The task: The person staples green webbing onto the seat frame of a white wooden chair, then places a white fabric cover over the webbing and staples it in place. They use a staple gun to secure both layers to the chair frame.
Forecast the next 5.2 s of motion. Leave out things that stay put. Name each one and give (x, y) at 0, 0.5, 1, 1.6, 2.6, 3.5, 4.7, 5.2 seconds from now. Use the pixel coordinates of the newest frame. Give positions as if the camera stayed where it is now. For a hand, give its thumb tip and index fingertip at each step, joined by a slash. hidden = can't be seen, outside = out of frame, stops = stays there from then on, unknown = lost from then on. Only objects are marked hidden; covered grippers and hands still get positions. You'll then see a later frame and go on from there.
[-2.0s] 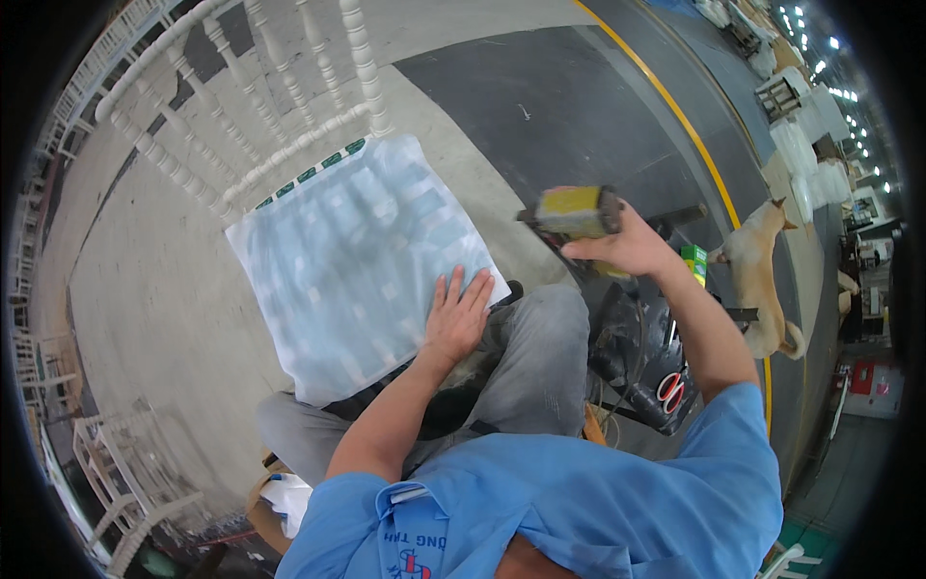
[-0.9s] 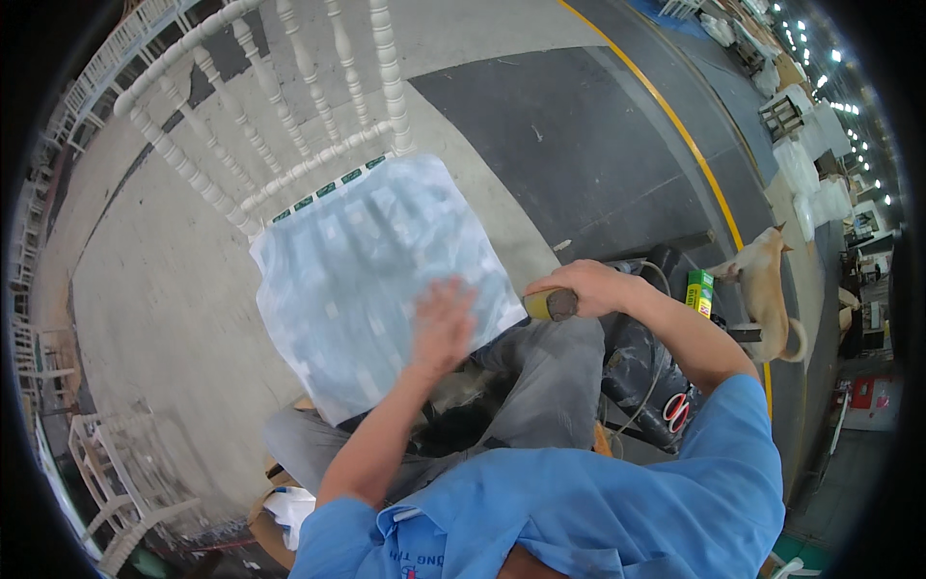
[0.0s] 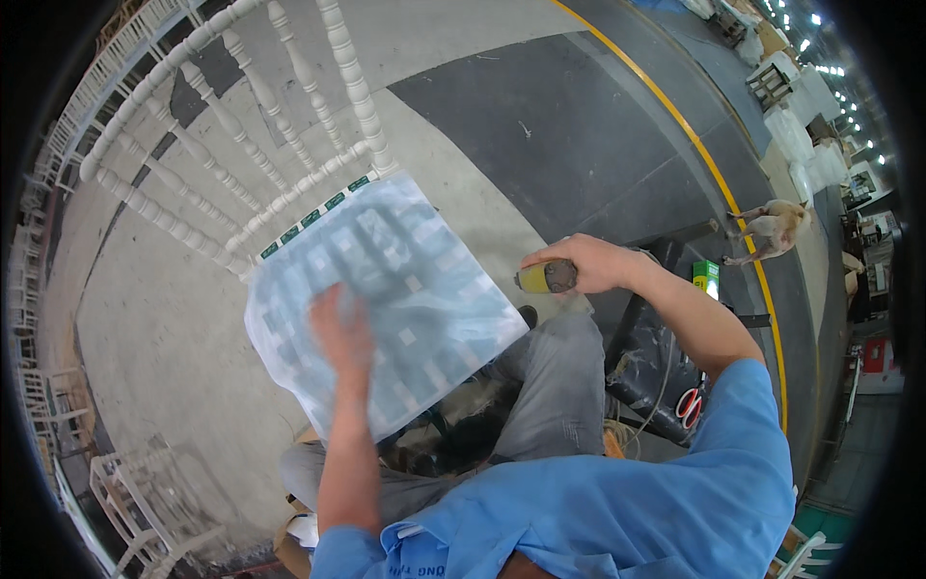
yellow staple gun: (547, 276) (513, 268) (507, 241) (484, 228) (459, 187) (432, 175) (422, 164) (574, 242)
left hand: (362, 307)/(344, 288) (465, 270)/(459, 238) (451, 259)/(444, 227) (440, 249)/(434, 220) (406, 211)/(398, 189) (401, 209)/(395, 186) (403, 207)/(396, 182) (291, 356)/(271, 358)
right hand: (566, 292)/(526, 267) (529, 281)/(490, 264) (520, 255)/(478, 238) (499, 243)/(458, 227) (475, 208)/(435, 184) (444, 192)/(419, 177) (419, 183)/(422, 167) (549, 266)/(543, 216)

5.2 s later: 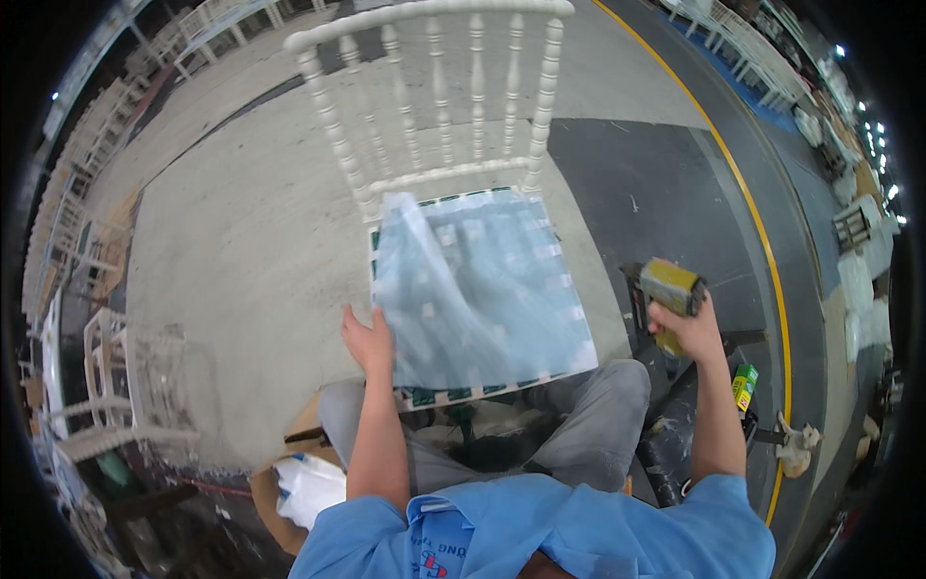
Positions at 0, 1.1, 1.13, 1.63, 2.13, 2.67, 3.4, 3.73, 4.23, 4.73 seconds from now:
yellow staple gun: (667, 294) (697, 393) (694, 386) (631, 291) (619, 293) (618, 303) (586, 327) (571, 322) (544, 337) (512, 352)
white fabric cover: (477, 289) (486, 268) (492, 269) (478, 264) (476, 269) (476, 270) (480, 272) (476, 268) (489, 266) (478, 268)
white wooden chair: (449, 177) (437, 170) (445, 170) (429, 153) (423, 157) (423, 158) (427, 164) (414, 166) (410, 167) (407, 169)
left hand: (377, 308)/(355, 303) (434, 346)/(431, 345) (446, 350)/(443, 349) (439, 371)/(439, 372) (440, 377)/(439, 378) (442, 375)/(440, 375) (431, 372)/(424, 376) (435, 376)/(428, 379) stops
right hand: (646, 305)/(650, 268) (676, 403)/(691, 352) (675, 396)/(689, 348) (612, 290)/(616, 292) (600, 299)/(606, 300) (596, 307)/(601, 309) (567, 332)/(574, 332) (549, 330)/(557, 329) (525, 347)/(535, 344) (492, 367)/(504, 360)

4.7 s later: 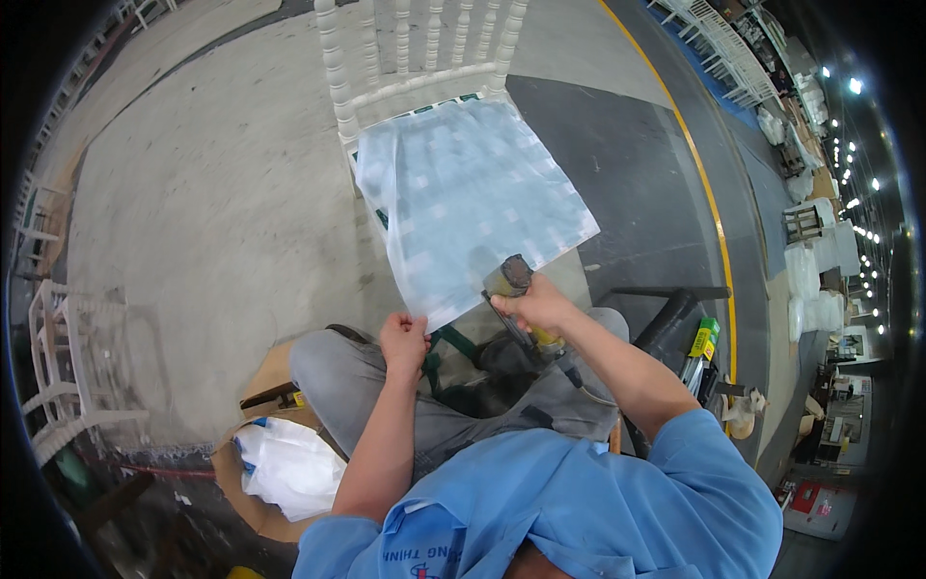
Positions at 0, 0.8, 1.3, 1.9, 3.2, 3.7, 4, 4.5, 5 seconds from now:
yellow staple gun: (511, 285) (487, 299) (661, 293) (672, 380) (666, 370) stops
white fabric cover: (467, 203) (461, 202) (457, 204) (464, 203) (422, 206) (438, 198) (431, 207) (438, 204) (447, 204)
white wooden chair: (427, 84) (418, 87) (441, 84) (460, 80) (318, 189) stops
left hand: (423, 315)/(417, 319) (421, 313)/(419, 317) (406, 313)/(406, 315) (356, 267)/(352, 268) (417, 308)/(416, 312) (349, 275)/(349, 286) (348, 281)/(345, 288) (346, 271)/(346, 275) (345, 267)/(331, 241)
right hand: (489, 301)/(498, 295) (464, 315)/(474, 309) (650, 294)/(650, 288) (669, 365)/(664, 373) (524, 255)/(527, 251) (542, 255)/(552, 250) (538, 270)/(540, 264) (540, 257)/(544, 243) (536, 263)/(531, 248)

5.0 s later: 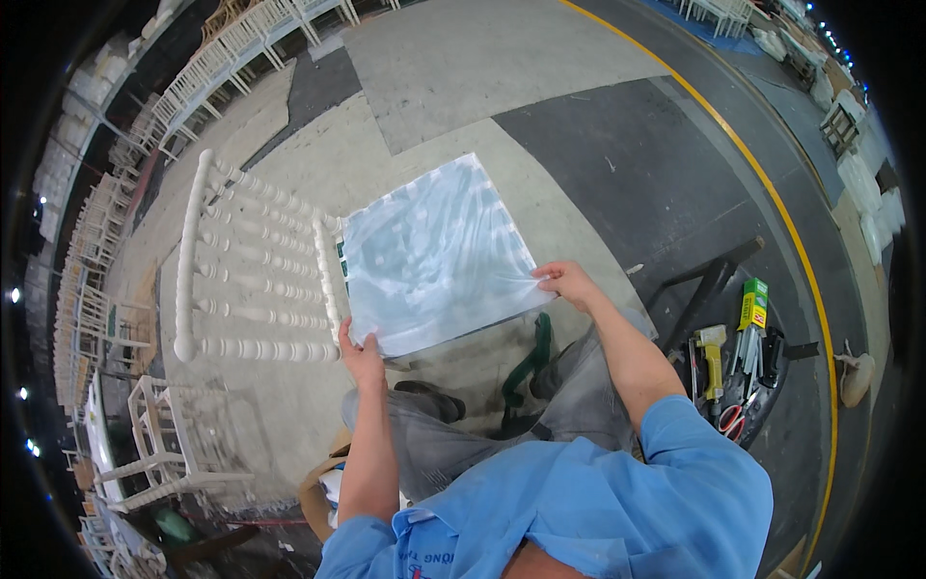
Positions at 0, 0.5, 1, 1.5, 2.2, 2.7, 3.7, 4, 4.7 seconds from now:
white fabric cover: (441, 261) (435, 247) (432, 245) (432, 237) (433, 239) (434, 252) (436, 252) stops
left hand: (370, 332)/(356, 315) (368, 329)/(362, 317) (362, 315)/(356, 297) (348, 308)/(345, 300) (350, 326)/(351, 323) (363, 337)/(363, 333) (532, 301)/(530, 295) (533, 300)/(532, 294) (536, 311)/(540, 298)
right hand: (536, 287)/(528, 274) (534, 275)/(533, 268) (534, 269)/(538, 264) (534, 270)/(535, 266) (538, 277)/(537, 273) (540, 292)/(540, 288) (546, 298)/(541, 284) (546, 301)/(542, 291) (547, 301)/(545, 297)

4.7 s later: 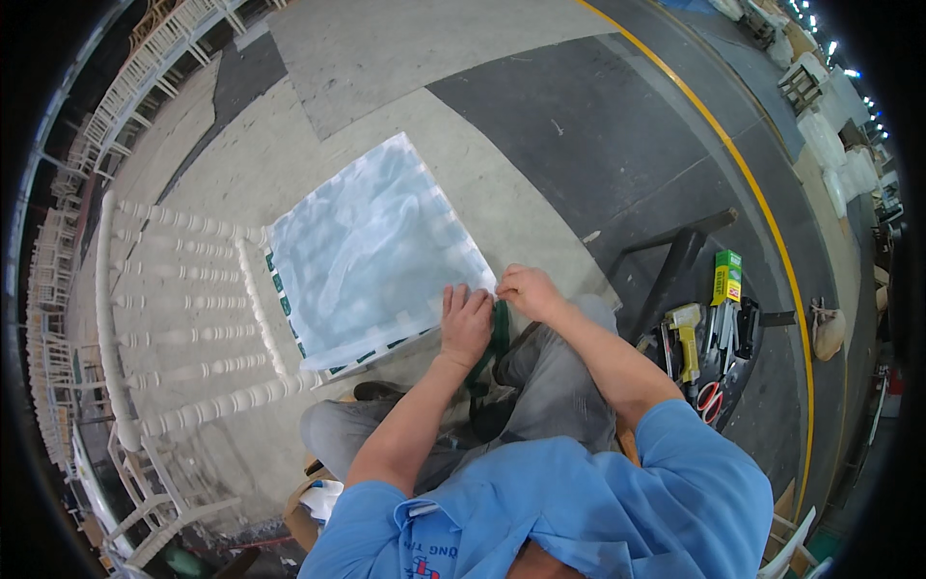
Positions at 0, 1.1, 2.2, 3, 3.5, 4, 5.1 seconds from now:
yellow staple gun: (684, 333) (644, 270) (523, 271) (645, 297) (617, 299) (590, 305) (428, 334)
white fabric cover: (376, 253) (371, 262) (364, 264) (380, 286) (388, 276) (384, 277) (373, 288)
white wooden chair: (260, 308) (259, 315) (264, 313) (262, 312) (280, 216) (272, 224) (272, 229)
left hand: (489, 309)/(492, 294) (483, 332)/(489, 296) (454, 342)/(442, 314) (333, 358)/(348, 352) (294, 303)/(312, 313) (358, 352)/(355, 367) (352, 344)/(355, 350)
right hand: (500, 296)/(497, 291) (627, 288)/(627, 255) (539, 294)/(502, 260) (621, 318)/(625, 268) (594, 326)/(600, 270) (570, 336)/(570, 279) (450, 357)/(399, 313)

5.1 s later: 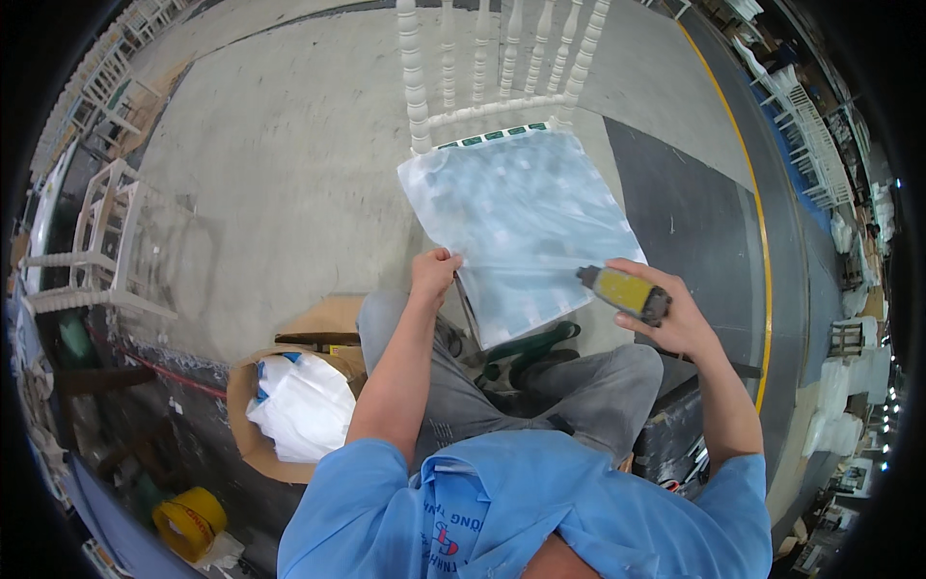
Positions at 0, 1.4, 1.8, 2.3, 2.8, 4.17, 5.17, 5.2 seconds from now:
yellow staple gun: (627, 294) (537, 282) (574, 277) (572, 279) (590, 277) (508, 234) (485, 209) (487, 205)
left hand: (461, 256)/(459, 262) (459, 237)/(447, 246) (440, 222)/(433, 230) (442, 206)/(435, 210) (446, 182)/(449, 185) (446, 212)/(441, 219) (437, 191)/(429, 196) (435, 187)/(426, 193)
right hand: (619, 322)/(613, 264) (540, 304)/(516, 262) (571, 302)/(557, 255) (568, 301)/(557, 255) (586, 302)/(576, 255) (515, 258)/(486, 222) (493, 232)/(465, 202) (495, 227)/(468, 197)

